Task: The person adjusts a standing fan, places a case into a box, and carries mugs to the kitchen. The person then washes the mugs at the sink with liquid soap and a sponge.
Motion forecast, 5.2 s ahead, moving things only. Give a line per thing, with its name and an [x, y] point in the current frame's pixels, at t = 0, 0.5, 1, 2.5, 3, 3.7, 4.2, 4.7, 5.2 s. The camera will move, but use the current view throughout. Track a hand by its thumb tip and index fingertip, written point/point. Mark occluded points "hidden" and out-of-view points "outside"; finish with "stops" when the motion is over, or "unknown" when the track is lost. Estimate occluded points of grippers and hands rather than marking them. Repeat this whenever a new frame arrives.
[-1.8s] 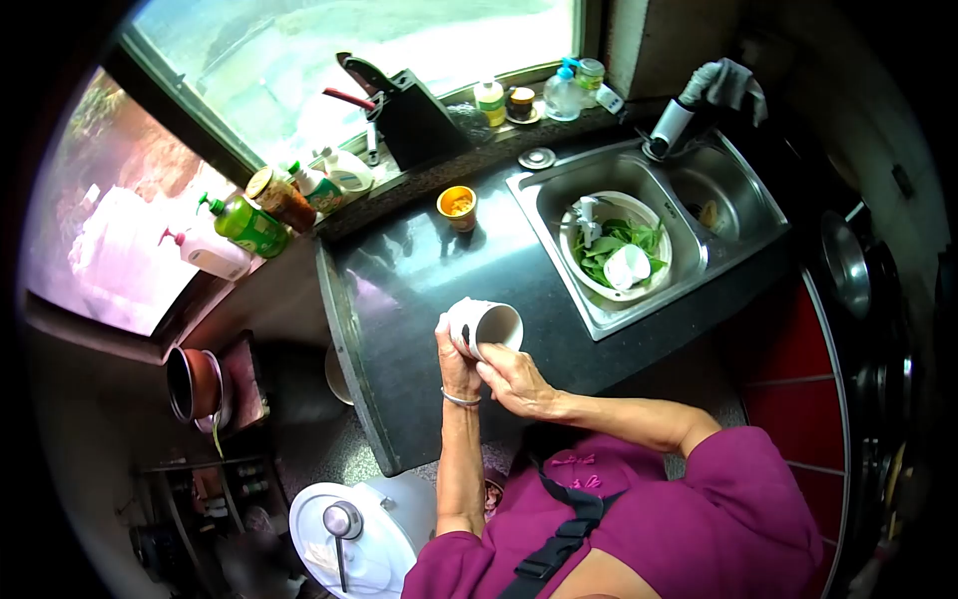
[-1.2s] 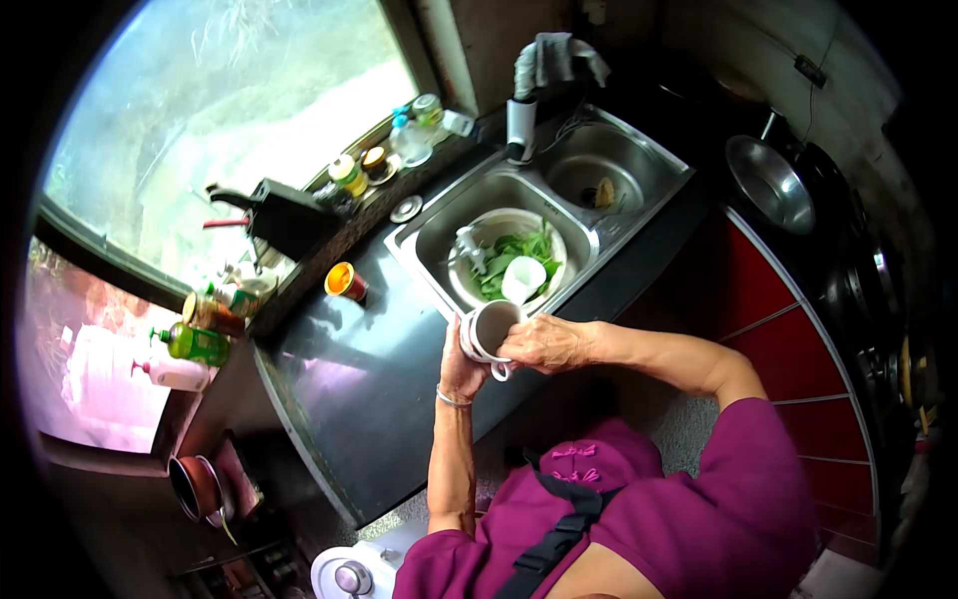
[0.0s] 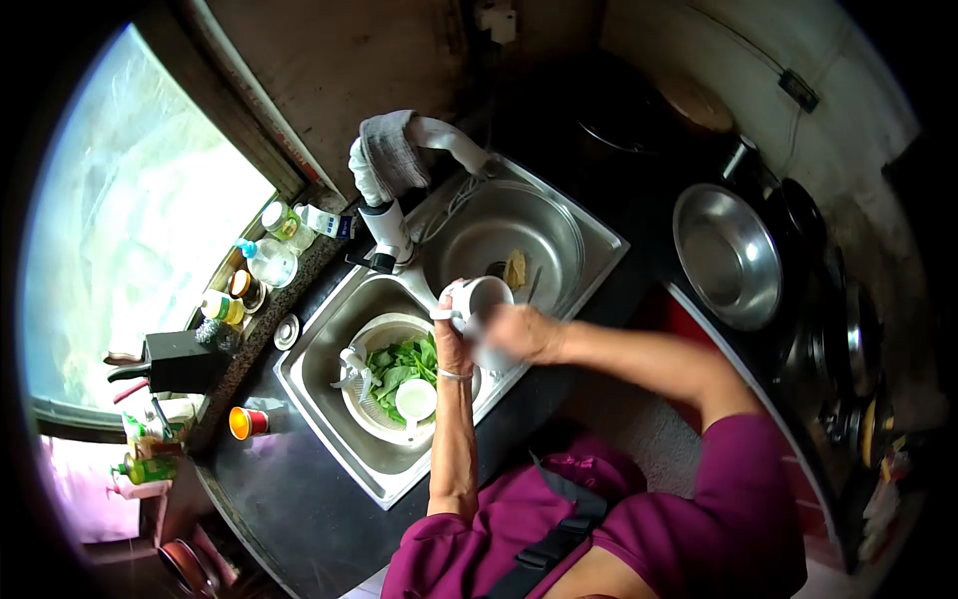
white mug with cartoon print: [479, 305] [506, 271] [512, 250] [480, 253] [491, 251] [496, 261] [506, 267] [497, 260] [506, 267]
left hand: [441, 298]/[463, 284] [477, 260]/[495, 252] [480, 253]/[488, 239] [451, 256]/[451, 242] [459, 245]/[488, 243] [468, 264]/[474, 250] [479, 260]/[476, 249] [476, 263]/[478, 254] [491, 262]/[489, 258]
right hand: [488, 338]/[497, 334] [534, 283]/[533, 280] [517, 268]/[509, 269] [477, 267]/[474, 276] [515, 277]/[501, 259] [511, 275]/[505, 275] [523, 297]/[495, 285] [534, 250]/[514, 236] [515, 251]/[500, 233]

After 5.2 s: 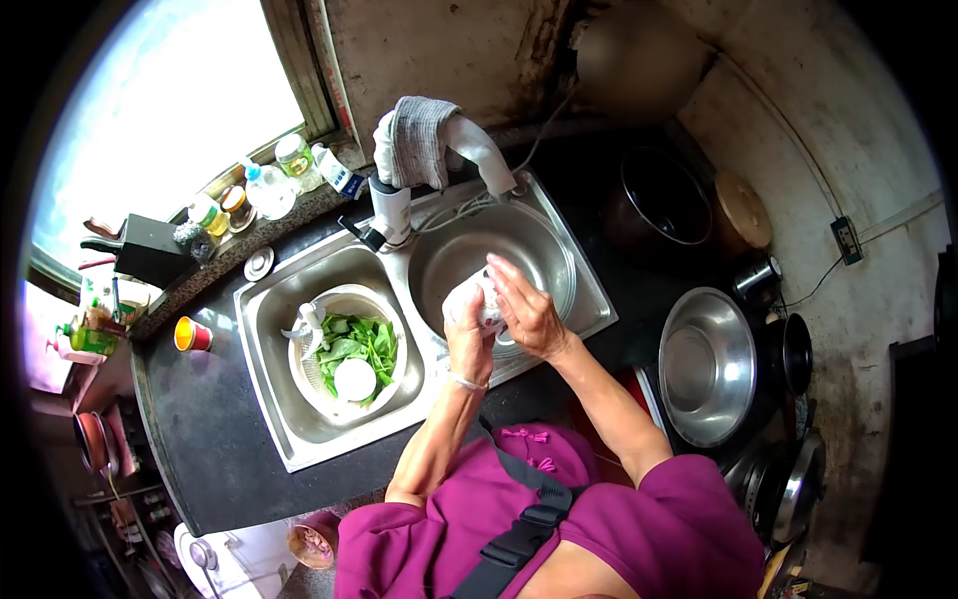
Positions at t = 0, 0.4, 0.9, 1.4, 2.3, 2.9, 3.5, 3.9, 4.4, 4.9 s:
left hand: [473, 291]/[474, 284] [461, 283]/[465, 276] [479, 292]/[461, 282] [480, 296]/[458, 282] [461, 296]/[461, 281] [468, 302]/[451, 281] [471, 302]/[444, 282] [462, 299]/[474, 287] [469, 306]/[458, 290] [480, 308]/[469, 288]
right hand: [500, 293]/[494, 270] [503, 302]/[494, 275] [501, 260]/[495, 245] [511, 280]/[507, 293] [499, 289]/[495, 296] [498, 285]/[494, 297] [500, 279]/[501, 290] [515, 311]/[516, 313] [505, 299]/[506, 306] [503, 280]/[504, 299]

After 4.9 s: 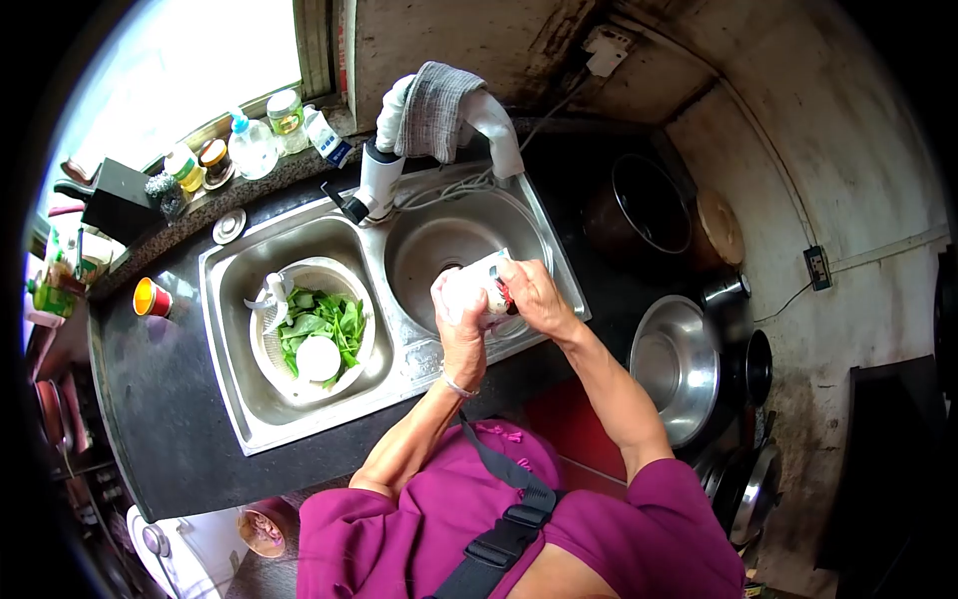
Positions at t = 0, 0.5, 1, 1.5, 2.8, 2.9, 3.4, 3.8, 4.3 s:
left hand: [474, 290]/[460, 269] [454, 277]/[464, 270] [452, 281]/[462, 272] [459, 278]/[486, 272] [461, 282]/[474, 274] [451, 279]/[464, 271] [432, 278]/[455, 264] [468, 312]/[484, 284] [515, 337]/[482, 266]
right hand: [502, 264]/[498, 284] [493, 327]/[486, 288] [496, 314]/[484, 286] [503, 334]/[492, 299] [491, 299]/[484, 264] [490, 306]/[479, 277] [505, 284]/[500, 257] [504, 288]/[494, 283] [488, 285]/[500, 297]

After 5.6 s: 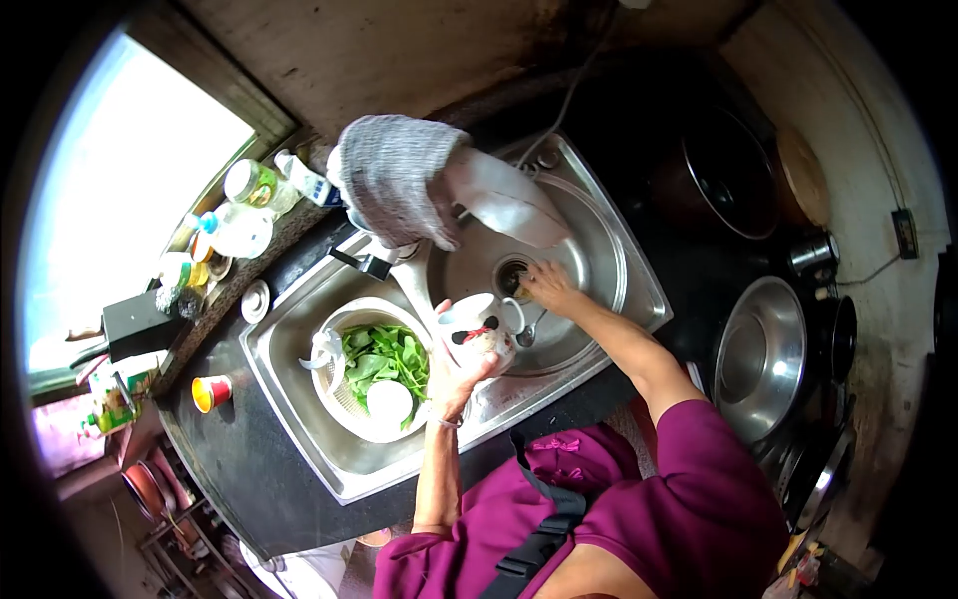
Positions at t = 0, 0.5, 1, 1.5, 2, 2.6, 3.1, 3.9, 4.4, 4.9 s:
white mug with cartoon print: [476, 332] [483, 322] [515, 344] [520, 342] [532, 357] [540, 365] [537, 370] [542, 369] [541, 366] [544, 393]
tan loofah sponge: [525, 289] [547, 302] [545, 327] [552, 321] [552, 330] [566, 330] [571, 343] [567, 349] [568, 350] hidden
left hand: [497, 359]/[450, 306] [518, 347]/[454, 299] [554, 364]/[494, 330] [557, 362]/[492, 319] [551, 376]/[512, 310] [550, 390]/[525, 299] [542, 400]/[527, 306] [556, 398]/[527, 304] [558, 405]/[526, 305] [543, 435]/[535, 334]
right hand: [536, 287]/[521, 275] [554, 316]/[554, 272] [546, 322]/[553, 317] [550, 307]/[556, 308] [557, 328]/[558, 321] [569, 335]/[574, 326] [567, 346]/[559, 339] [568, 349]/[566, 343] [566, 343]/[563, 337] [566, 397]/[561, 389]

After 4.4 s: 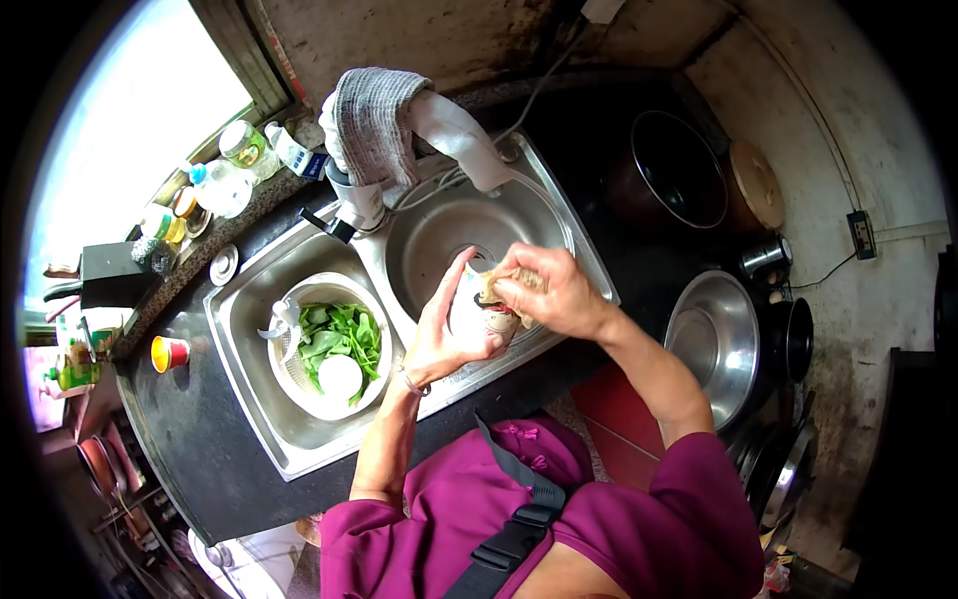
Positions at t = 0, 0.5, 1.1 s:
white mug with cartoon print: [484, 310] [486, 333] [495, 356]
left hand: [499, 346]/[473, 255] [484, 375]/[479, 279] [480, 400]/[507, 304]
right hand: [506, 277]/[503, 272] [505, 330]/[500, 321] [528, 350]/[521, 343]

